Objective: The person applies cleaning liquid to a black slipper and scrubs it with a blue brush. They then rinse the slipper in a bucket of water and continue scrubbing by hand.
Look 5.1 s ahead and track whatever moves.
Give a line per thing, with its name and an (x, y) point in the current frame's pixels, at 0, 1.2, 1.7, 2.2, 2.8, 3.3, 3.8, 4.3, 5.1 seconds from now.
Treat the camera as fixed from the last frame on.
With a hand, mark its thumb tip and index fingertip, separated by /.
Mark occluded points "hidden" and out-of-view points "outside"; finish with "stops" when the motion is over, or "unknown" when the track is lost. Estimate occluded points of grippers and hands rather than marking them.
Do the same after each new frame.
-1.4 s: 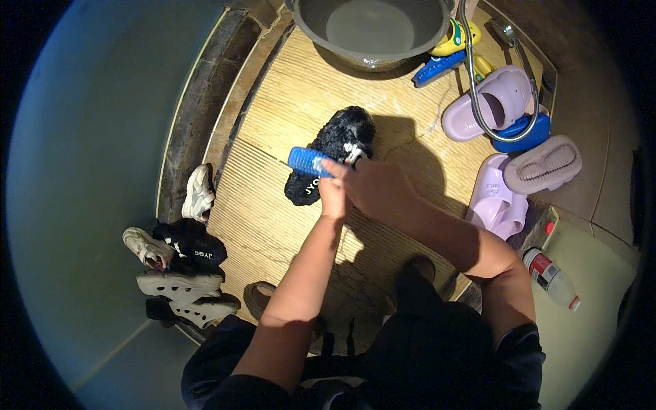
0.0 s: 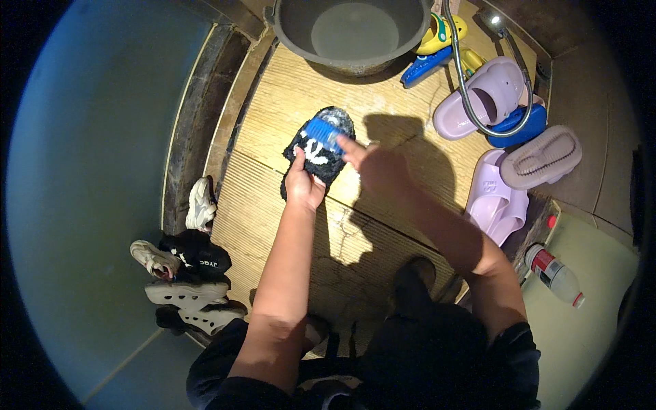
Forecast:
black fuzzy slipper with white logo: (318, 154) (314, 156) (316, 149) (319, 151) (248, 182) outside (352, 0) outside outside
blue scrub brush: (335, 140) (345, 127) (331, 128) (330, 157) (371, 179) (400, 154) (441, 99) (428, 120) (432, 167)
left hand: (298, 146)/(316, 140) (296, 148)/(312, 143) (293, 145)/(313, 137) (293, 149)/(315, 140) (244, 182)/(241, 161) (358, 11)/(349, 6) (402, 25)/(386, 19) (414, 14)/(371, 18) outside
right hand: (347, 162)/(346, 141) (360, 145)/(345, 122) (340, 149)/(332, 129) (350, 173)/(340, 152) (374, 196)/(386, 163) (409, 186)/(413, 160) (448, 129)/(450, 105) (434, 153)/(436, 128) (440, 207)/(441, 171)

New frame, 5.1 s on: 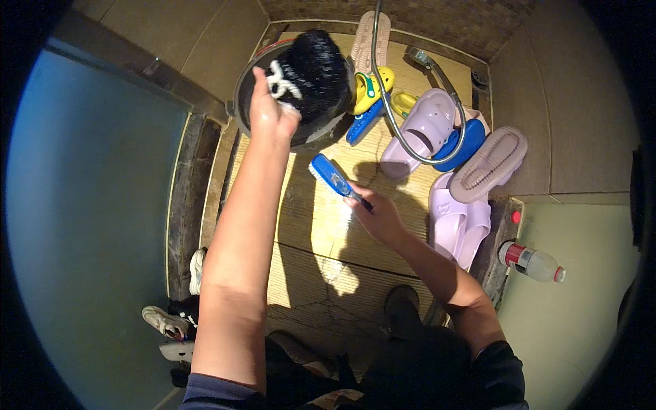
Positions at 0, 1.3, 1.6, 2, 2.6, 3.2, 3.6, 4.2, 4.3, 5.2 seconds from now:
black fuzzy slipper with white logo: (305, 84) (218, 227) (214, 219) (215, 206) (216, 203) (228, 202) (242, 196) (219, 204) (219, 207) (217, 217)
blue scrub brush: (340, 182) (215, 244) (211, 204) (215, 194) (216, 187) (228, 191) (244, 202) (230, 193) (226, 191) (217, 199)
left hand: (257, 67)/(281, 62) (205, 219)/(222, 215) (202, 209)/(217, 203) (204, 199)/(219, 191) (206, 198)/(222, 192) (220, 197)/(234, 199) (243, 199)/(246, 196) (214, 199)/(223, 197) (213, 201)/(224, 199) (223, 211)/(223, 209)
right hand: (347, 200)/(349, 184) (221, 259)/(218, 247) (213, 214)/(214, 204) (217, 205)/(218, 196) (217, 197)/(219, 189) (229, 202)/(232, 192) (242, 210)/(248, 201) (228, 202)/(233, 193) (225, 200)/(231, 192) (219, 208)/(220, 199)

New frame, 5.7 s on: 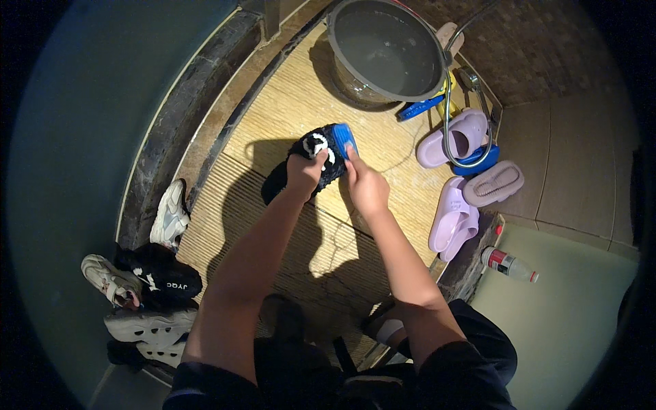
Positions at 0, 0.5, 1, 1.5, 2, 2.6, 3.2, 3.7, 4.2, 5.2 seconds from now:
black fuzzy slipper with white logo: (308, 160) (303, 168) (294, 181) (297, 185) (299, 171) (303, 180) (273, 185) (280, 176) (285, 176) (300, 171)
blue scrub brush: (348, 149) (308, 175) (311, 145) (316, 157) (321, 170) (343, 167) (296, 193) (256, 200) (288, 174) (347, 157)
left hand: (327, 154)/(320, 152) (278, 145)/(308, 142) (263, 152)/(308, 151) (254, 156)/(302, 163) (286, 145)/(308, 147) (303, 160)/(310, 173) (299, 204)/(298, 198) (294, 200)/(300, 204) (306, 188)/(309, 181) (318, 157)/(313, 171)
right hand: (348, 164)/(350, 148) (310, 195)/(310, 176) (313, 158)/(315, 145) (317, 176)/(318, 159) (324, 186)/(326, 168) (340, 183)/(342, 167) (307, 212)/(304, 196) (268, 216)/(269, 198) (299, 191)/(301, 177) (351, 172)/(351, 159)

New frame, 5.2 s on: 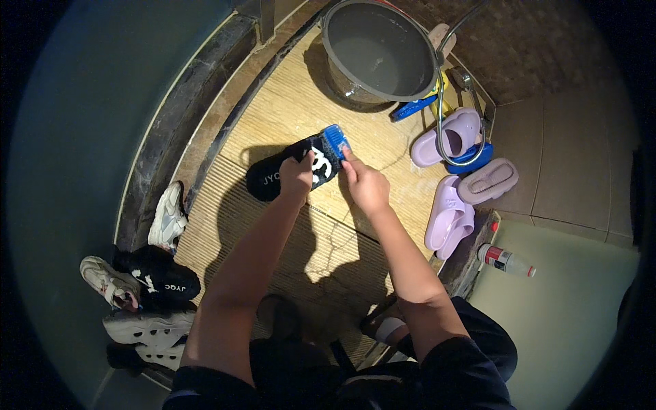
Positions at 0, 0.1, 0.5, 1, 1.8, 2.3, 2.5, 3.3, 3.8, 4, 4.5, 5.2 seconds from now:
black fuzzy slipper with white logo: (296, 165) (299, 160) (282, 160) (296, 158) (302, 184) (297, 189) (300, 186) (260, 191) (265, 153) (273, 154) (375, 194) (517, 58)
blue scrub brush: (342, 150) (359, 148) (336, 142) (343, 145) (377, 173) (303, 139) (309, 133) (327, 149) (313, 142) (303, 135) (375, 161) (406, 158)
left hand: (314, 150)/(308, 165) (314, 148)/(307, 164) (299, 145)/(292, 165) (314, 146)/(304, 164) (327, 200)/(314, 201) (314, 209)/(313, 195) (314, 206)/(308, 191) (276, 217)/(259, 197) (278, 179)/(263, 158) (287, 181)/(271, 160) (395, 201)/(372, 197) (529, 83)/(524, 71)
right hand: (346, 164)/(347, 151) (355, 159)/(357, 147) (327, 150)/(328, 138) (337, 156)/(339, 145) (367, 219)/(371, 200) (303, 177)/(299, 162) (296, 167)/(292, 153) (273, 197)/(271, 179) (272, 153)/(266, 141) (274, 150)/(270, 137) (428, 196)/(423, 173) (522, 74)/(516, 61)

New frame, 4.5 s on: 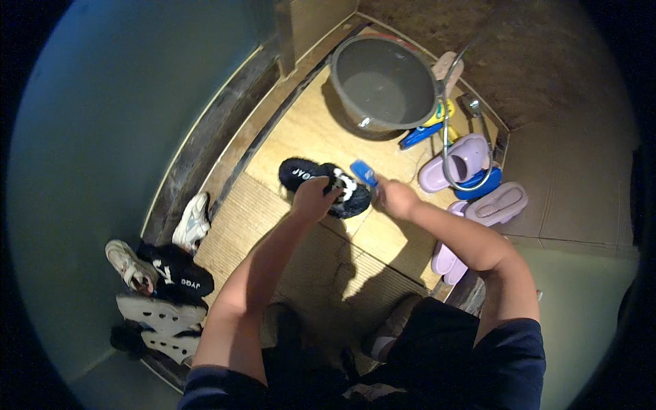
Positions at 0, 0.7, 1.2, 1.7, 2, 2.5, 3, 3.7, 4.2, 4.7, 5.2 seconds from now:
black fuzzy slipper with white logo: (326, 184) (468, 65) (443, 62) (455, 62) (457, 67) (447, 58) (441, 116) (358, 168) (344, 162) (338, 171) (326, 159)
blue scrub brush: (372, 180) (400, 177) (400, 177) (400, 177) (400, 177) (400, 177) (400, 177) hidden hidden hidden hidden
gray plastic bucket: (382, 87) (382, 87) (382, 87) (382, 87) (382, 87) (385, 84) (366, 140) (342, 182) stops
left hand: (340, 190)/(325, 188) (484, 86)/(477, 75) (453, 78)/(451, 69) (466, 72)/(449, 44) (466, 56)/(437, 57) (447, 50)/(420, 54) (443, 104)/(413, 114) (368, 162)/(342, 167) (342, 155)/(331, 165) (326, 145)/(342, 156) (313, 141)/(350, 150)
right hand: (376, 189)/(373, 172) (481, 80)/(476, 70) (454, 66)/(455, 61) (465, 66)/(461, 67) (473, 58)/(468, 65) (457, 46)/(454, 56) (453, 108)/(447, 111) (367, 169)/(379, 163) (350, 158)/(354, 177) (353, 161)/(356, 174) (312, 177)/(350, 147)

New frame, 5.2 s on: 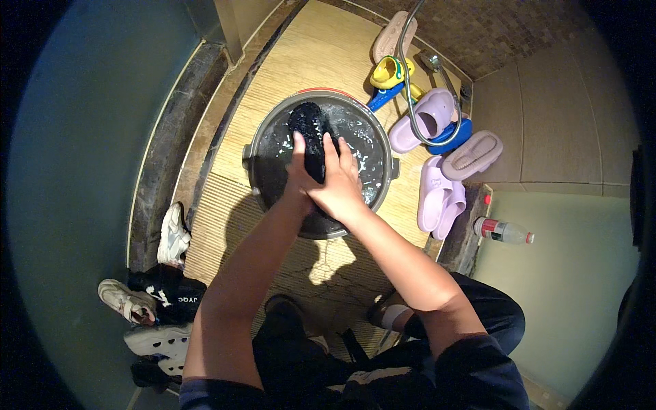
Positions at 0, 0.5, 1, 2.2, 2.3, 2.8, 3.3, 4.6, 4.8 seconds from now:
black fuzzy slipper with white logo: (314, 154) (295, 149) (322, 154) (322, 175) (322, 168) (343, 158) (334, 180) (338, 171) (335, 178)
left hand: (296, 137)/(336, 139) (276, 133)/(304, 142) (303, 134)/(300, 148) (321, 160)/(311, 162) (325, 165)/(311, 159) (347, 176)/(322, 155) (304, 158)/(335, 157) (311, 153)/(346, 164) (302, 158)/(338, 167)
right hand: (303, 177)/(337, 137) (295, 142)/(307, 152) (316, 144)/(330, 143) (319, 146)/(345, 136) (301, 143)/(340, 122) (358, 123)/(365, 122) (335, 216)/(351, 207) (330, 159)/(328, 159) (322, 170)/(319, 168)

